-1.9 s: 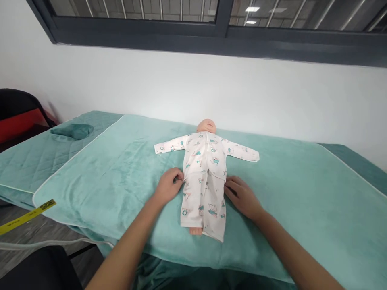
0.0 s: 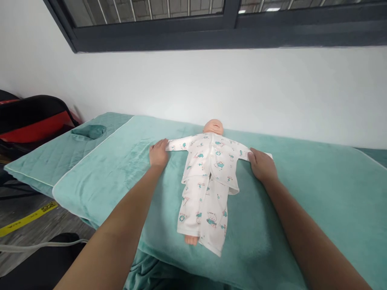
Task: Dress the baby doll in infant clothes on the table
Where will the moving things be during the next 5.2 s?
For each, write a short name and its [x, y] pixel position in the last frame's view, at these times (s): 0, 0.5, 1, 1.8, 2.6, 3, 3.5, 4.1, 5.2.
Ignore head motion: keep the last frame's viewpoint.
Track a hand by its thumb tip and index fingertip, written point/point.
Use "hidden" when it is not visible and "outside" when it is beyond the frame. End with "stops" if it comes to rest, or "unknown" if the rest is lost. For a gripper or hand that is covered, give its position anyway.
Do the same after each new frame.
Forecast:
white printed baby shirt: [212, 157] [211, 156] [210, 156] [210, 155] [208, 159] [208, 159] [208, 159] [210, 157] [214, 147]
white printed baby pants: [204, 212] [204, 212] [204, 212] [204, 212] [203, 206] [202, 205] [203, 206] [203, 211] [208, 196]
left hand: [162, 150]/[167, 141] [162, 151]/[166, 144] [162, 150]/[166, 144] [155, 157]/[158, 148] [186, 242]/[190, 233] [181, 244]/[187, 239] [200, 255]/[206, 245] [187, 164]/[186, 159] [203, 155]/[197, 145]
right hand: [250, 155]/[248, 151] [231, 153]/[230, 147] unknown

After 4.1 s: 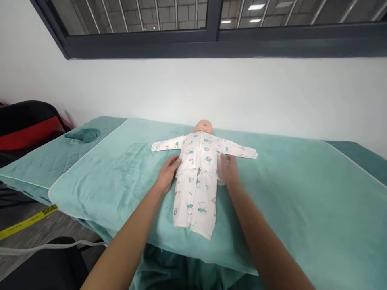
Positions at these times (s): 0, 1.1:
white printed baby shirt: [200, 153] [203, 145]
white printed baby pants: [195, 201] [200, 188]
left hand: [179, 160]/[179, 157] [194, 152]/[188, 144]
right hand: [221, 156]/[225, 155] [214, 152]/[218, 143]

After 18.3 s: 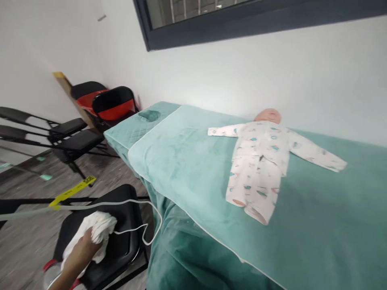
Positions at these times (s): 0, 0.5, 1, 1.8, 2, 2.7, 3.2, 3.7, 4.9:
crumpled white infant clothes: [92, 233] [135, 227] [232, 213] [339, 196] [339, 191] stops

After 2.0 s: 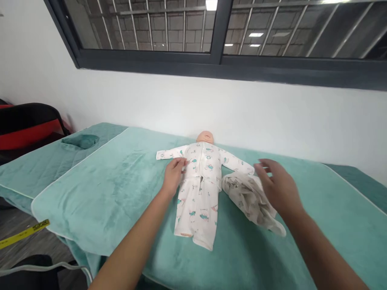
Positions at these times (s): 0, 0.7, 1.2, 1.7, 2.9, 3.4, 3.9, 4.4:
left hand: [185, 161]/[188, 162] [197, 147]/[204, 144] [198, 149]/[205, 148] [196, 154]/[205, 152] [201, 159]/[205, 157] [203, 161]/[204, 162] stops
right hand: [252, 168]/[255, 163] [206, 144]/[207, 146] [210, 147]/[212, 147] [203, 154]/[204, 156] [210, 154]/[212, 156] [201, 167]/[204, 167] [207, 167]/[207, 168] [207, 164]/[206, 165]

